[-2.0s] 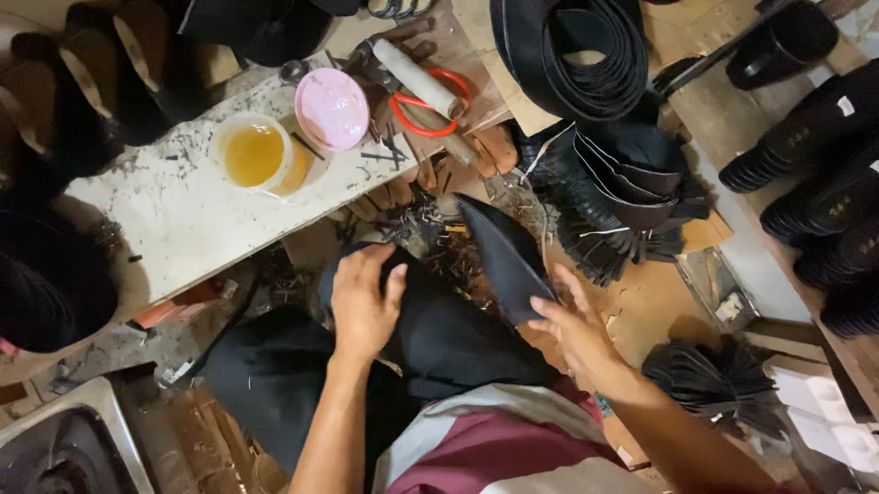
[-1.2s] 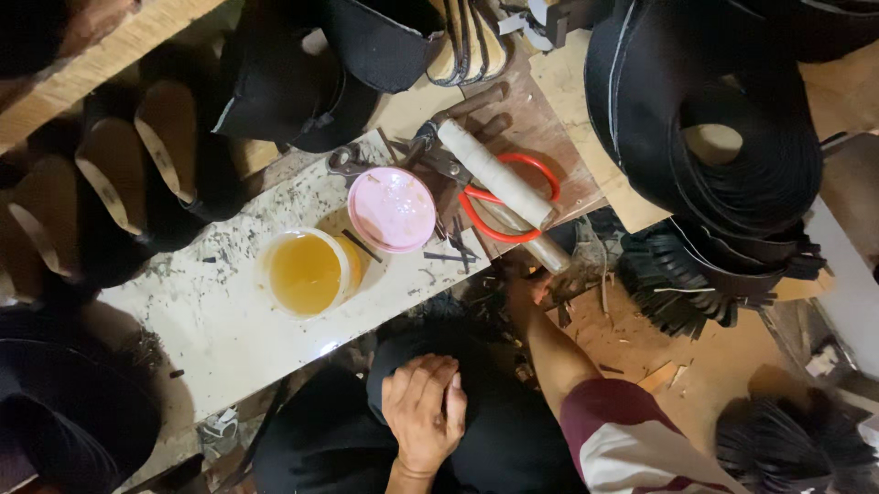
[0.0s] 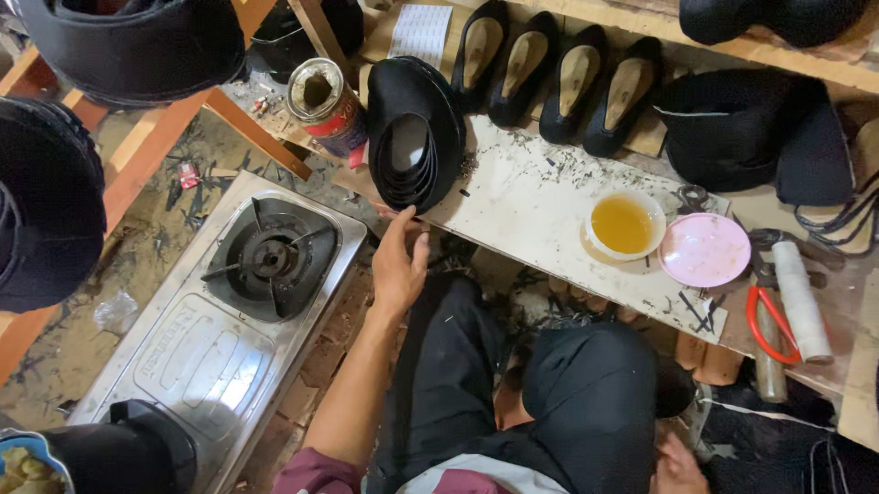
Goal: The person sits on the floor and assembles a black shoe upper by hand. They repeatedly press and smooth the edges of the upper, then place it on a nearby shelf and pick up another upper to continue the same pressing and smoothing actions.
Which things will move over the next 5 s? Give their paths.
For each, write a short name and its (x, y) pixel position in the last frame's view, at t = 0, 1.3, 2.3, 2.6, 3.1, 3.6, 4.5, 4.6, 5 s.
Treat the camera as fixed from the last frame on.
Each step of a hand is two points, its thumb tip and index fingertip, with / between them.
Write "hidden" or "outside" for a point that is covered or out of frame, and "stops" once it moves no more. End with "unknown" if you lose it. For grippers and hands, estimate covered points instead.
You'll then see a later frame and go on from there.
black shoe upper: (412, 130) (463, 401) (459, 391) (464, 393) (452, 353) (454, 325) (453, 317) (456, 320) (464, 327)
left hand: (426, 231)/(413, 202) (536, 360)/(539, 357) (536, 357)/(524, 343) (531, 366)/(522, 348) (511, 348)/(519, 311) (511, 332)/(526, 303) (518, 337)/(539, 305) (519, 339)/(541, 306) (517, 346)/(536, 317)
right hand: (636, 421)/(658, 400) (577, 372)/(584, 334) (585, 359)/(592, 338) (558, 365)/(565, 333) (594, 278)/(623, 243) (604, 285)/(623, 246) (599, 346)/(555, 318) (596, 349)/(554, 323) (597, 363)/(552, 346)

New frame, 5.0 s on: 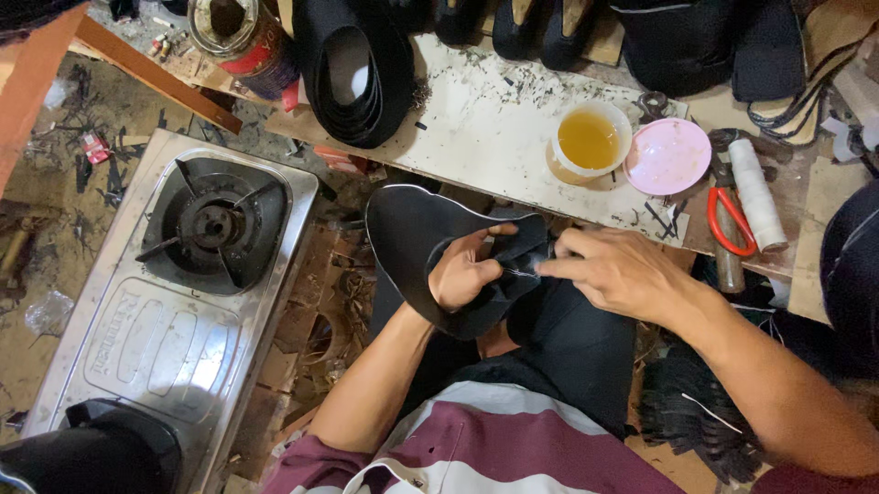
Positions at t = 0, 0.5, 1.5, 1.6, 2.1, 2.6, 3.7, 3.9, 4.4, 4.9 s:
black shoe upper: (442, 258) (430, 266) (439, 279) (460, 282) (471, 278) (456, 276) (534, 295) (491, 310) (414, 280) (442, 297)
left hand: (496, 271)/(511, 241) (483, 263)/(502, 222) (499, 241)/(504, 201) (513, 245)/(511, 202) (516, 247)/(507, 199) (497, 237)/(489, 194) (498, 254)/(499, 246) (498, 260)/(497, 253) (493, 254)/(501, 253) (510, 260)/(525, 271)
right hand: (574, 274)/(531, 264) (578, 276)/(538, 263) (552, 272)/(522, 245) (554, 277)/(520, 254) (551, 284)/(521, 266) (566, 267)/(553, 251) (545, 263)/(550, 209) (558, 199)/(587, 162) (575, 215)/(583, 208) (551, 265)/(537, 238)

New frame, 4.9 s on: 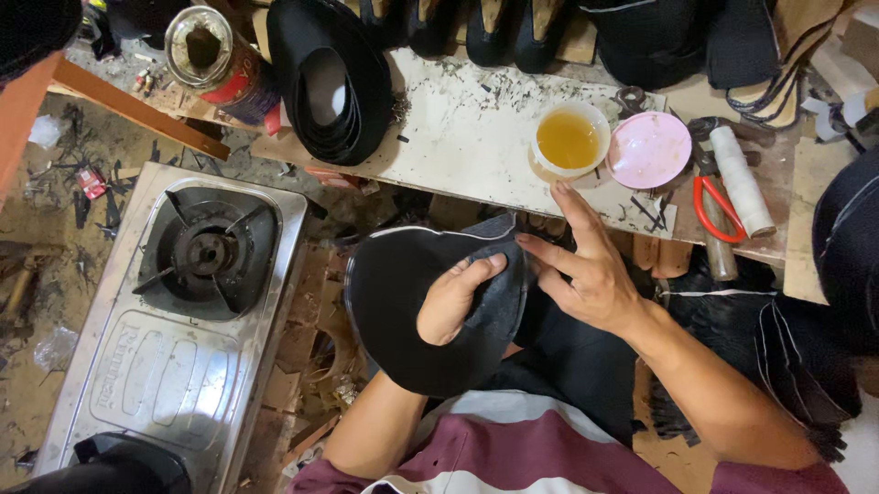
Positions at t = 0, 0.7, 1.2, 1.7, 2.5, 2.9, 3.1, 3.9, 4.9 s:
black shoe upper: (433, 305) (466, 305) (500, 293) (422, 318) (433, 321) (463, 270) (450, 246) (408, 243) (461, 291)
left hand: (498, 262)/(514, 272) (498, 250)/(518, 256) (494, 239)/(506, 227) (464, 249)/(471, 236) (473, 229)/(480, 227) (445, 207)/(445, 192) (405, 181)/(406, 165) (384, 166)/(392, 165) (450, 197)/(455, 181)
right hand: (540, 264)/(522, 239) (547, 279)/(523, 259) (558, 277)/(530, 265) (572, 189)/(580, 161) (523, 270)/(494, 254) (536, 249)/(509, 233) (548, 178)/(542, 153) (562, 149)/(580, 135) (527, 251)/(502, 239)

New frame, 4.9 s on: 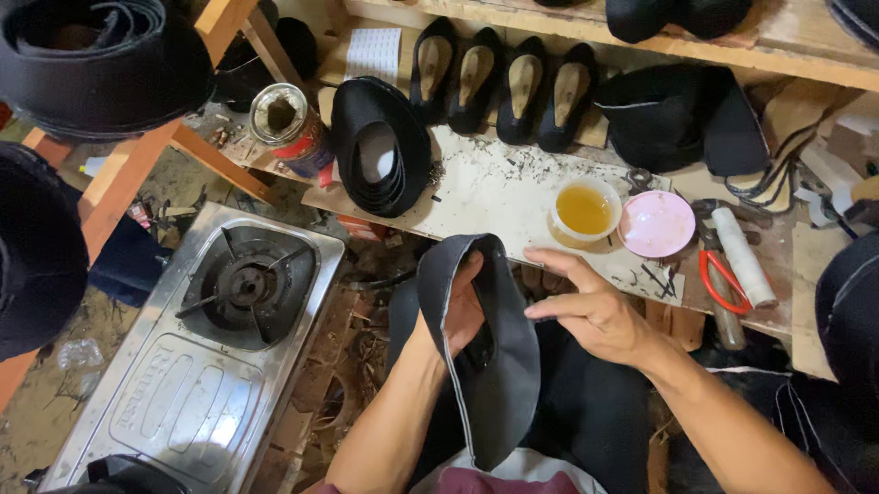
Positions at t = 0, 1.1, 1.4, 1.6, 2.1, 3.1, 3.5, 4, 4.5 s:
black shoe upper: (483, 346) (486, 328) (487, 332) (488, 326) (466, 335) (455, 317) (443, 321) (452, 323) (436, 322)
left hand: (480, 259)/(485, 246) (488, 264)/(495, 252) (480, 260)/(490, 243) (478, 259)/(498, 250) (496, 302)/(502, 315) (489, 303)/(505, 300) (485, 315)/(499, 318) (497, 325)/(516, 315) (477, 317)/(495, 312)
right hand: (547, 314)/(525, 300) (548, 292)/(527, 269) (555, 305)/(525, 291) (545, 314)/(533, 281) (543, 312)/(519, 292) (536, 318)/(529, 279) (574, 253)/(585, 219) (549, 330)/(520, 313) (546, 332)/(521, 325)

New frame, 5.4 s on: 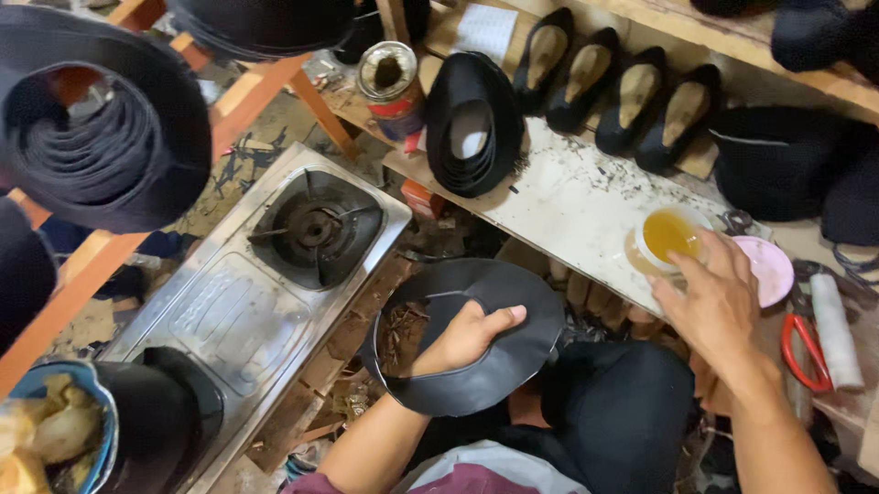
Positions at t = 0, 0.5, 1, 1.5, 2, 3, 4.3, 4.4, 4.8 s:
black shoe upper: (467, 336) (437, 319) (451, 338) (457, 346) (490, 337) (521, 335) (525, 332) (532, 334) (514, 328)
left hand: (520, 310)/(533, 314) (485, 293)/(499, 290) (509, 317)/(525, 306) (474, 287)/(486, 308) (509, 306)/(516, 286) (530, 296)/(543, 280) (543, 304)/(543, 334) (554, 322)/(551, 345) (550, 323)/(549, 340)
right hand: (655, 281)/(669, 258) (605, 299)/(608, 276) (570, 336)/(553, 314) (606, 313)/(593, 294) (652, 282)/(667, 273) (598, 357)/(582, 335) (592, 371)/(587, 344) (592, 369)/(591, 332) (657, 290)/(670, 275)

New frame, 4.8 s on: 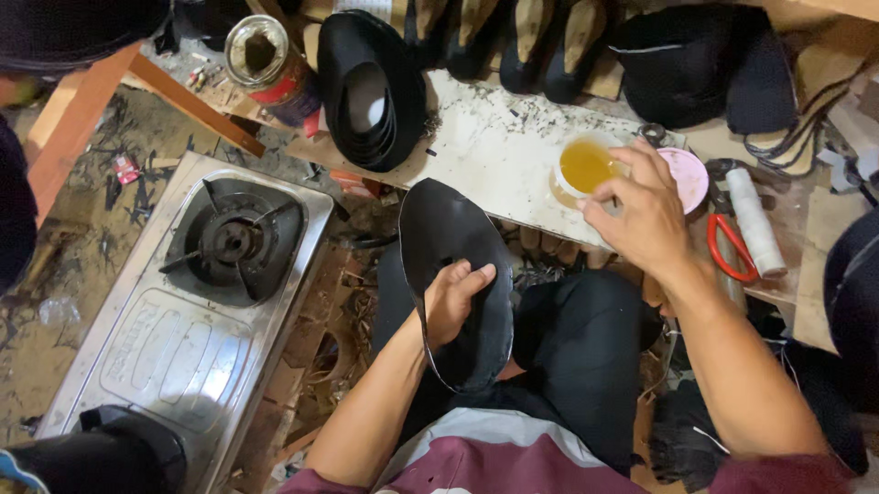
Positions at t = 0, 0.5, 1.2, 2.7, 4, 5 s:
black shoe upper: (456, 283) (465, 273) (443, 262) (640, 439) (647, 413) hidden
left hand: (489, 269)/(493, 286) (503, 265)/(511, 279) (486, 253)/(500, 257) (579, 383)/(577, 365) (583, 381)/(583, 364) (411, 206)/(383, 157)
right hand: (582, 211)/(591, 193) (545, 300)/(515, 278) (548, 338)/(541, 321) (632, 423)/(662, 439) (630, 401)/(659, 423) (635, 375)/(662, 364)

